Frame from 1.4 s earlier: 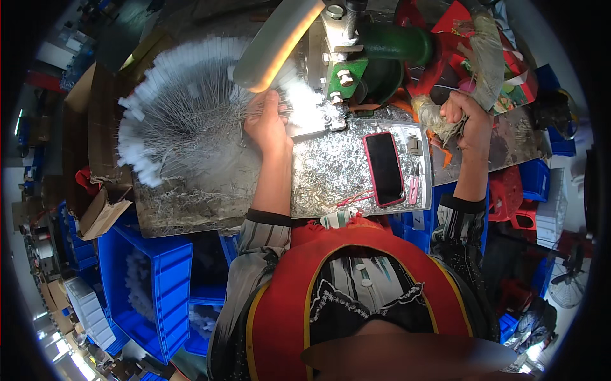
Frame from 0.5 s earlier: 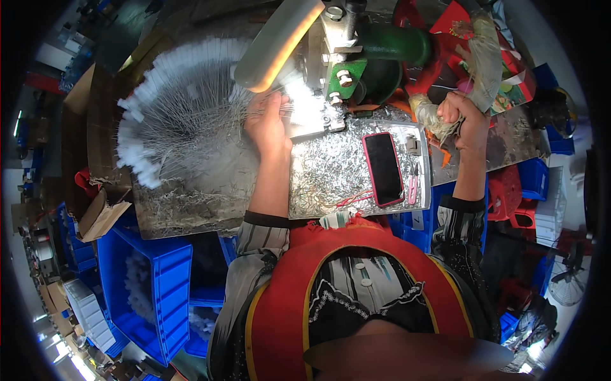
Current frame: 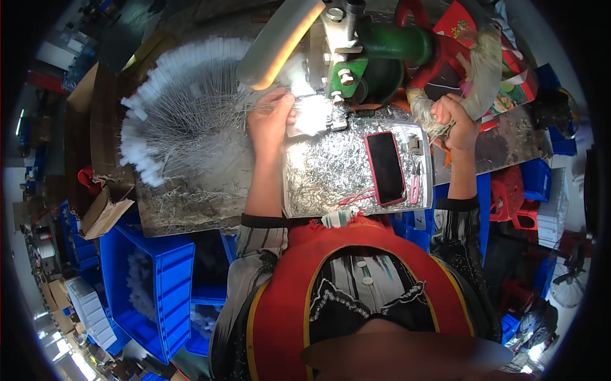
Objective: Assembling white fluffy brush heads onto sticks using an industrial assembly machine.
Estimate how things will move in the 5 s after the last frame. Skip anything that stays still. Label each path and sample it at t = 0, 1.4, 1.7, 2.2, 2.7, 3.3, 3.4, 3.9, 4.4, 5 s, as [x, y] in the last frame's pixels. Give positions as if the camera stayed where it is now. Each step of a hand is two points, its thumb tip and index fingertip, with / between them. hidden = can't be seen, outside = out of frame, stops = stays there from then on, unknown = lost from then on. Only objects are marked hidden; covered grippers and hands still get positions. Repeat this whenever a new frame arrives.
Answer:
bunch of white wire-stem brushes: [291, 105] [285, 105] [286, 105] [289, 109] [291, 108] [291, 107] [289, 107] [279, 101] [279, 100] [272, 96]
left hand: [288, 97]/[282, 92] [276, 99]/[273, 96] [275, 100]/[272, 97] [277, 105]/[277, 102] [284, 101]/[283, 100] [280, 102]/[279, 97] [275, 103]/[274, 97] [272, 101]/[268, 95] [275, 97]/[270, 93] [266, 97]/[263, 94]
right hand: [446, 99]/[448, 115] [457, 90]/[460, 103] [446, 97]/[446, 109] [454, 92]/[455, 105] [452, 95]/[452, 104] [438, 102]/[440, 118] [445, 100]/[447, 116] [449, 97]/[449, 105] [453, 95]/[453, 108] [453, 94]/[452, 105]

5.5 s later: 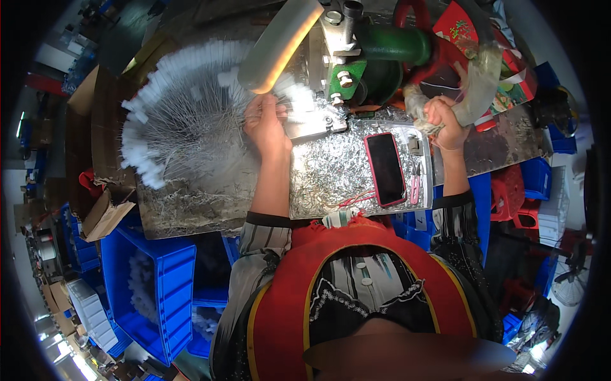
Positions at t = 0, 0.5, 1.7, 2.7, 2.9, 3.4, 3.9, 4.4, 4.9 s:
bunch of white wire-stem brushes: [273, 98] [274, 97] [272, 99] [273, 95] [272, 95] [272, 96] [255, 110] [252, 127] [253, 123]
left hand: [268, 97]/[266, 93] [268, 94]/[267, 92] [267, 91]/[266, 91] [278, 85]/[275, 86] [272, 86]/[272, 87] [276, 87]/[273, 86] [264, 109]/[260, 105] [255, 158]/[273, 157] [249, 135]/[223, 124]
right hand: [441, 101]/[442, 117] [451, 93]/[451, 105] [451, 93]/[453, 106] [448, 96]/[451, 110] [449, 96]/[452, 112] [451, 94]/[455, 109] [434, 103]/[433, 116] [419, 128]/[425, 119] [295, 178]/[295, 174]

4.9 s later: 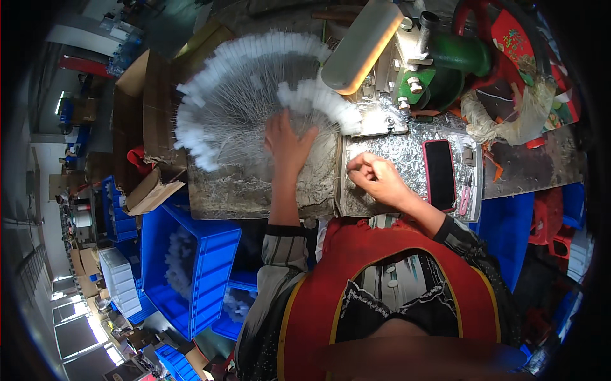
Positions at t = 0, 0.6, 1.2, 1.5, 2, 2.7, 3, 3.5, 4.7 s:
bunch of white wire-stem brushes: [315, 114] [330, 121] [327, 123] [271, 137] [302, 181] [234, 172] [209, 205] [204, 196] [204, 179]
left hand: [310, 126]/[285, 112] [304, 116]/[293, 103] [312, 135]/[310, 130] [307, 147]/[300, 136] [304, 147]/[291, 131] [257, 160]/[261, 159] [225, 189]/[229, 187] [231, 185]/[226, 188] [237, 140]/[221, 142]
right hand: [354, 174]/[355, 170] [321, 156]/[323, 165] [318, 162]/[322, 162] [309, 189]/[310, 181] [279, 169]/[273, 149] [265, 121]/[259, 110] [253, 124]/[268, 116] [246, 152]/[250, 140] [239, 101]/[246, 95]

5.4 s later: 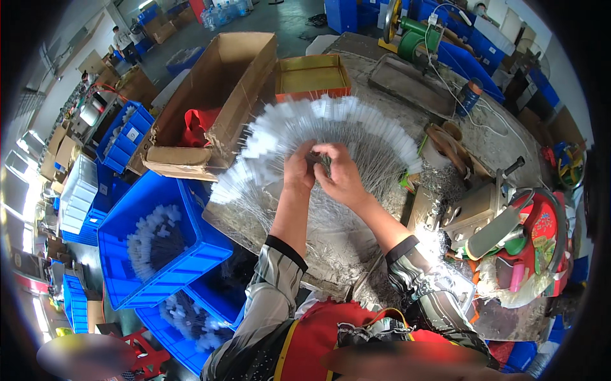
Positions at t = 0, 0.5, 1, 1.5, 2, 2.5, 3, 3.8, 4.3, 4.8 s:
bunch of white wire-stem brushes: [291, 136] [296, 134] [276, 127] [281, 152] [298, 181] [347, 212] [360, 222] [334, 214] [332, 227] [366, 225]
left hand: [310, 141]/[311, 140] [328, 153]/[322, 142] [313, 142]/[301, 130] [311, 164]/[307, 152] [341, 195]/[334, 178] [363, 236]/[356, 216] [349, 236]/[337, 213] [353, 239]/[349, 230] [351, 243]/[351, 229] [358, 241]/[355, 226]
right hand: [321, 165]/[320, 149] [328, 146]/[325, 141] [334, 143]/[332, 138] [317, 145]/[310, 141] [335, 189]/[338, 192] [371, 225]/[368, 237] [399, 223]/[402, 186] [395, 224]/[403, 182] [340, 246]/[347, 212] [332, 276]/[348, 263]

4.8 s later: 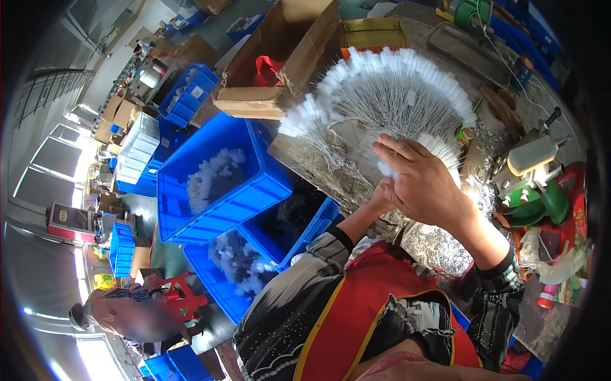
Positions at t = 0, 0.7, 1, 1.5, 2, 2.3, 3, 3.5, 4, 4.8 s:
red press handwheel with wrapped rim: [559, 227] [559, 227] [559, 227] [559, 227] [559, 227] [559, 227] [559, 227] [559, 227] [559, 227] [570, 236]
bunch of white wire-stem brushes: [420, 160] [425, 162] [410, 167] [408, 149] [377, 180] [374, 171] [383, 176] [406, 161] [438, 173] [454, 187]
left hand: [412, 184]/[410, 169] [412, 186]/[409, 172] [409, 190]/[404, 178] [408, 189]/[404, 181] [366, 222]/[366, 220] [343, 180]/[350, 182] [372, 155]/[373, 144] [420, 152]/[411, 151] [437, 148]/[445, 143] [455, 164]/[458, 159]
right hand: [384, 190]/[401, 184] [401, 184]/[383, 165] [412, 173]/[410, 140] [435, 165]/[445, 123] [386, 211]/[389, 204] [385, 206]/[389, 201] [402, 202]/[406, 195] [459, 239]/[470, 221] [526, 276]/[532, 273] [552, 257]/[547, 265]

